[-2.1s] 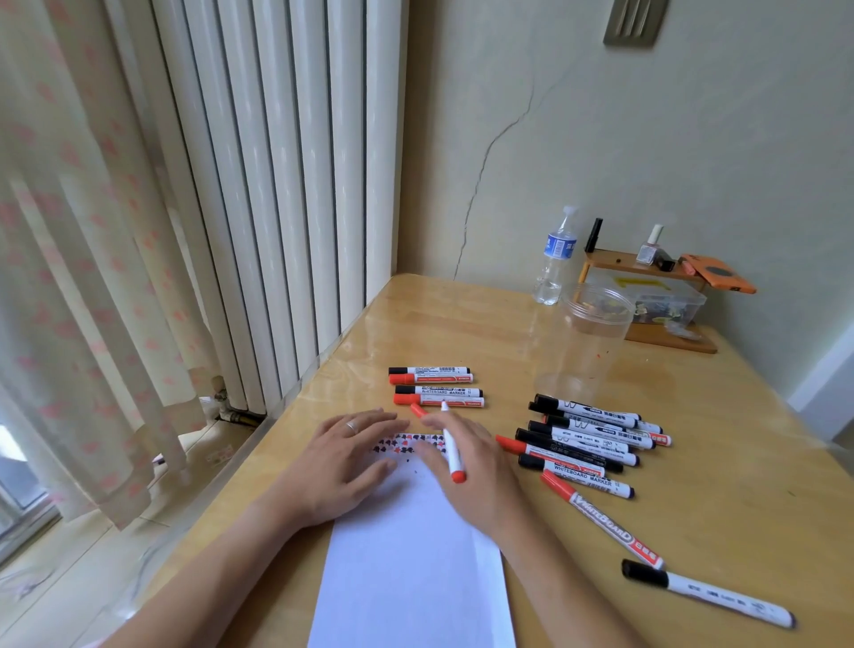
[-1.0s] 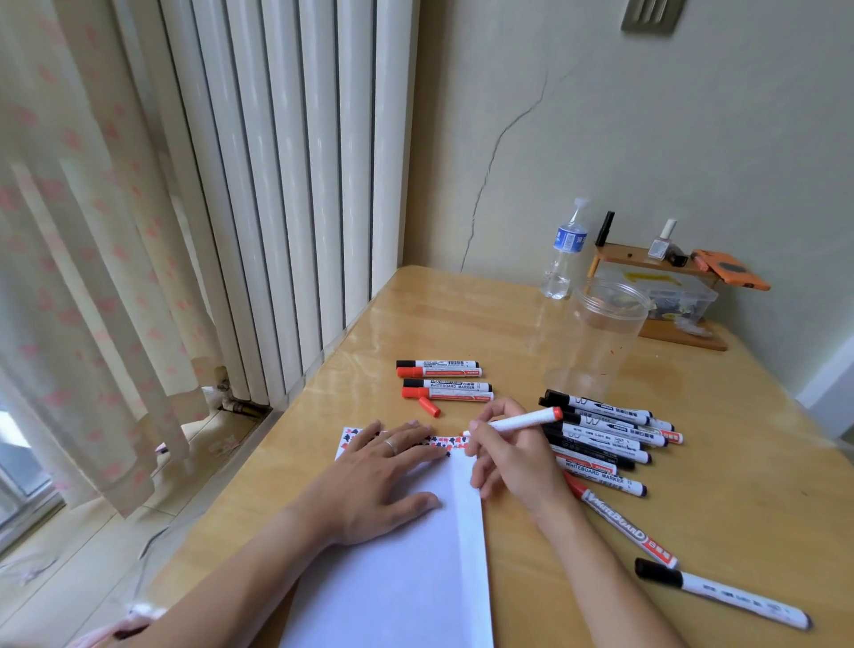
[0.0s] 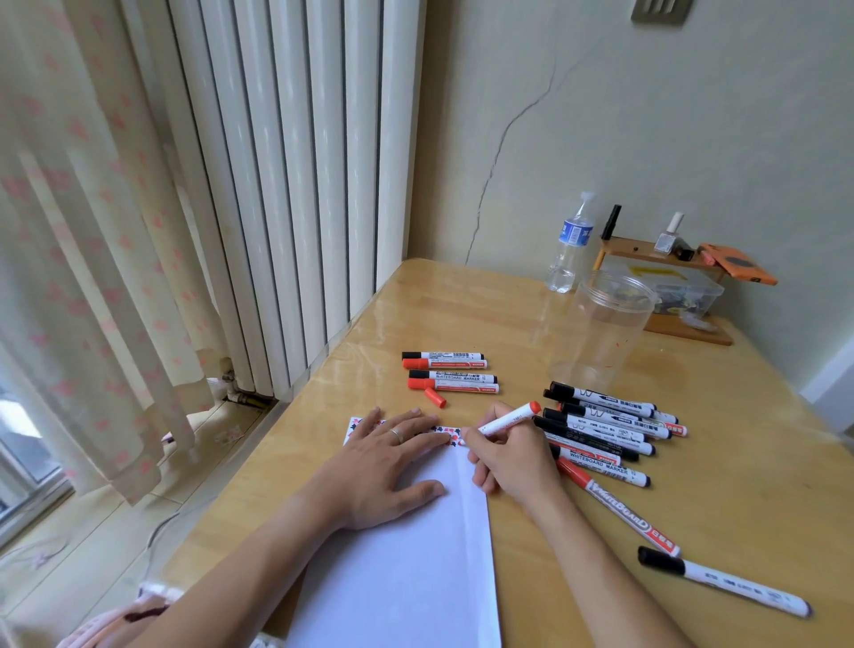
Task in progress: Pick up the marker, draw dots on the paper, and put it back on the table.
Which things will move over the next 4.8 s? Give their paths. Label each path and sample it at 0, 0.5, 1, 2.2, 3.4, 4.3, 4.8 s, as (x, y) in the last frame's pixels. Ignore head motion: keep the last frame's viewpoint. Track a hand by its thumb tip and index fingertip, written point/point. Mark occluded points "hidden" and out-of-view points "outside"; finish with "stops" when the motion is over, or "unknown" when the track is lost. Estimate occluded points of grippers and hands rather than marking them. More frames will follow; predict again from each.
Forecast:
slim red marker: (504, 422) (507, 421) (508, 421) (511, 419) (477, 426) (468, 436) (467, 441)
slim red marker cap: (435, 397) (435, 397) (435, 397) (435, 397) (428, 417) (432, 427) (433, 433)
left hand: (441, 480)/(450, 428) (440, 479)/(448, 429) (438, 478)/(449, 429) (406, 418)/(419, 415) (428, 422)/(434, 417) (427, 426)/(440, 427) (430, 429)/(441, 431)
right hand: (467, 431)/(482, 443) (469, 432)/(482, 444) (471, 432)/(485, 443) (473, 429)/(487, 441) (458, 430)/(459, 421) (458, 442)/(465, 440) (455, 434)/(465, 448)

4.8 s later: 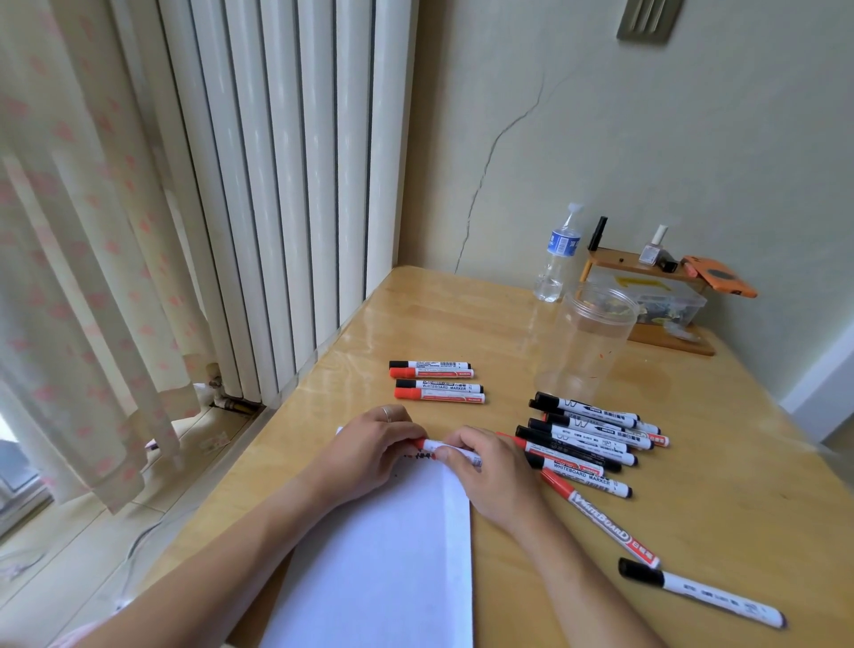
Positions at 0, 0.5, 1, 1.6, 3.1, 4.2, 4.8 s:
slim red marker: (451, 452) (447, 450) (499, 418) hidden (541, 423) stops
slim red marker cap: (418, 444) (417, 446) (467, 410) hidden (499, 412) stops
thick red marker: (440, 395) (440, 395) (440, 395) (440, 395) (445, 393) (440, 445) (448, 446)
thick red marker cap: (408, 393) (408, 393) (408, 393) (408, 393) (412, 394) (420, 438) hidden
left hand: (415, 440)/(426, 441) (409, 442)/(426, 444) (418, 439)/(425, 436) (427, 427)/(428, 431) (412, 397)/(414, 386) (421, 429)/(412, 443) (411, 420)/(405, 433)
right hand: (440, 445)/(450, 459) (446, 441)/(449, 462) (495, 422)/(497, 420) (480, 424)/(474, 419) (447, 437)/(436, 436) (430, 442)/(441, 448) (430, 443)/(428, 429)

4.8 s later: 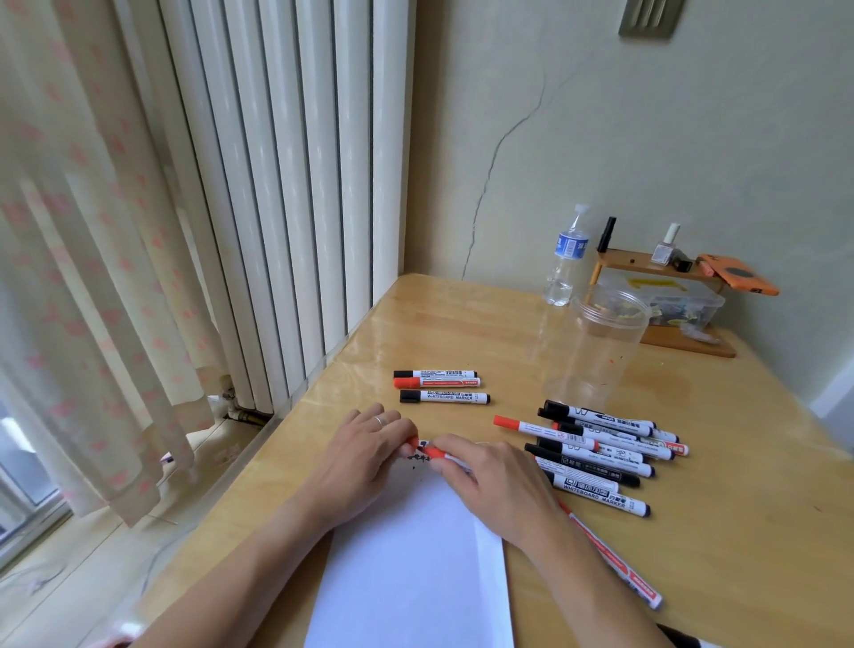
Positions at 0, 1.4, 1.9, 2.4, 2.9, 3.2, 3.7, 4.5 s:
white paper with dots: (414, 552) (388, 553) stops
thick red marker: (451, 460) (501, 435) (500, 439) (493, 446) (493, 445) (496, 443) (496, 443) (500, 437)
left hand: (413, 433)/(407, 446) (426, 478)/(435, 452) (418, 483)/(439, 449) (421, 487)/(441, 445) (420, 488)/(441, 446) (420, 488)/(441, 447) (420, 488)/(442, 449) (413, 433)/(412, 434)
right hand: (433, 456)/(431, 442) (465, 425)/(466, 423) (457, 442)/(471, 454) (454, 451)/(471, 461) (455, 453)/(468, 463) (458, 451)/(469, 460) (458, 449)/(469, 458) (460, 439)/(470, 449)

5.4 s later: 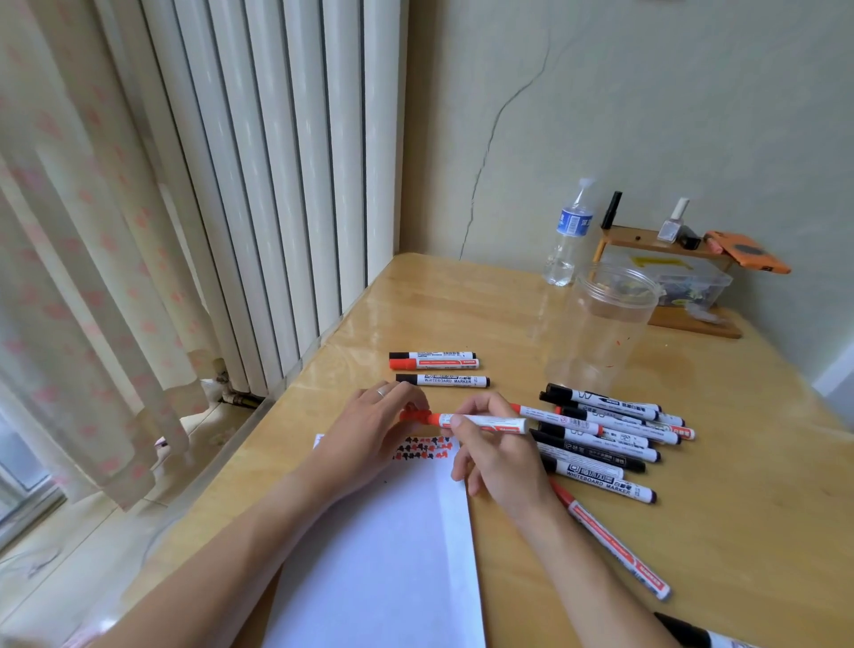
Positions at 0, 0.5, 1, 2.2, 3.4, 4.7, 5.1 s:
thick red marker: (474, 422) (453, 433) (454, 452) (446, 453) (534, 418) (544, 432) (544, 432)
thick red marker cap: (415, 417) (415, 414) (429, 437) hidden (507, 412) stops
black whiteboard marker: (443, 381) (443, 381) (443, 381) (443, 381) (443, 381) (426, 428) (442, 436)
black marker cap: (407, 379) (407, 379) (407, 379) (407, 379) hidden hidden (416, 430)
left hand: (419, 419)/(421, 413) (414, 416)/(427, 407) (428, 428)/(426, 435) (423, 434)/(429, 441) (433, 401)/(435, 412) (413, 424)/(410, 428) (426, 427)/(419, 438)
right hand: (454, 419)/(460, 422) (463, 428)/(467, 435) (437, 450)/(448, 443) (431, 447)/(446, 463) (540, 428)/(531, 410) (437, 431)/(435, 427) (434, 438)/(438, 434)

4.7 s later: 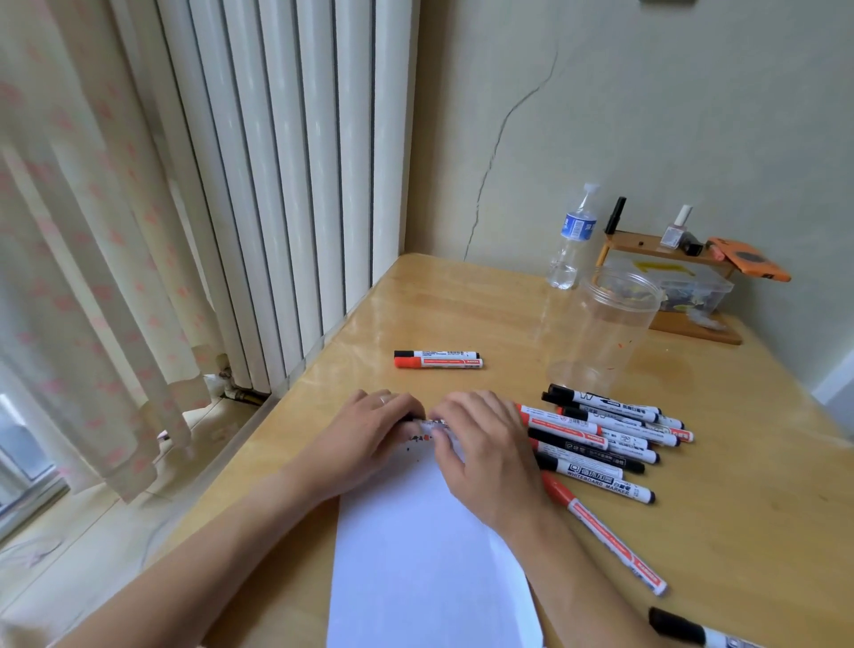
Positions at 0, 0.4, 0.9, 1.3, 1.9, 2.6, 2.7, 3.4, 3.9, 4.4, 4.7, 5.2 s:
white paper with dots: (424, 530) (424, 530) (424, 530) (424, 530) (424, 530) (391, 537) (391, 536) (375, 544) stops
black whiteboard marker: (430, 425) (445, 433) (444, 433) (436, 436) (465, 420) (492, 418) (504, 430) (507, 431) (498, 430) stops
black marker cap: hidden (422, 426) (411, 419) (403, 414) (391, 406) (394, 415) stops
left hand: (418, 420)/(415, 424) (431, 424)/(424, 434) (424, 415)/(422, 435) (422, 414)/(417, 432) (393, 413)/(401, 401) (405, 441)/(436, 429) (405, 445)/(429, 431) (427, 481)/(443, 426) stops
right hand: (442, 427)/(440, 423) (439, 435)/(442, 431) (428, 435)/(439, 434) (423, 437)/(432, 437) (469, 426)/(471, 413) (462, 419)/(462, 405) (461, 411)/(466, 419) (459, 425)/(478, 436) (451, 434)/(472, 443) stops

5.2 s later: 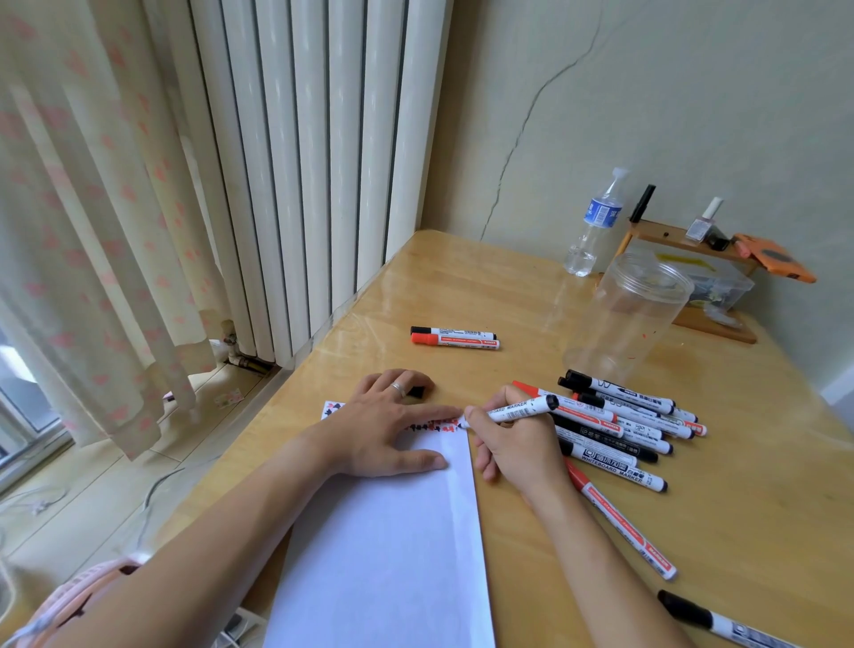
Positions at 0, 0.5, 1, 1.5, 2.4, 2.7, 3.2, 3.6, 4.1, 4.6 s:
white paper with dots: (386, 517) (404, 505) (402, 510) (402, 510) (402, 510) (402, 510) (402, 510) (406, 501) (411, 469) (417, 453)
black whiteboard marker: (512, 412) (524, 409) (504, 415) (479, 411) (463, 430) (465, 431) (454, 408) (458, 404) (485, 393) (795, 500)
black marker cap: (416, 391) (411, 390) (431, 404) (428, 400) (424, 417) (426, 419) (423, 386) (434, 389) (463, 374) (789, 467)
left hand: (444, 455)/(460, 402) (399, 391)/(413, 361) (416, 409)/(435, 398) (425, 407)/(432, 397) (435, 419)/(437, 417) (432, 418)/(439, 416) (407, 391)/(406, 374) (424, 405)/(419, 385) (452, 436)/(450, 391) (737, 516)/(733, 486)
right hand: (470, 409)/(490, 422) (478, 402)/(495, 417) (475, 399)/(468, 401) (476, 389)/(478, 397) (450, 433)/(460, 427) (451, 427)/(460, 434) (452, 410)/(458, 412) (459, 408)/(471, 414) (492, 404)/(496, 406) (797, 514)/(817, 525)

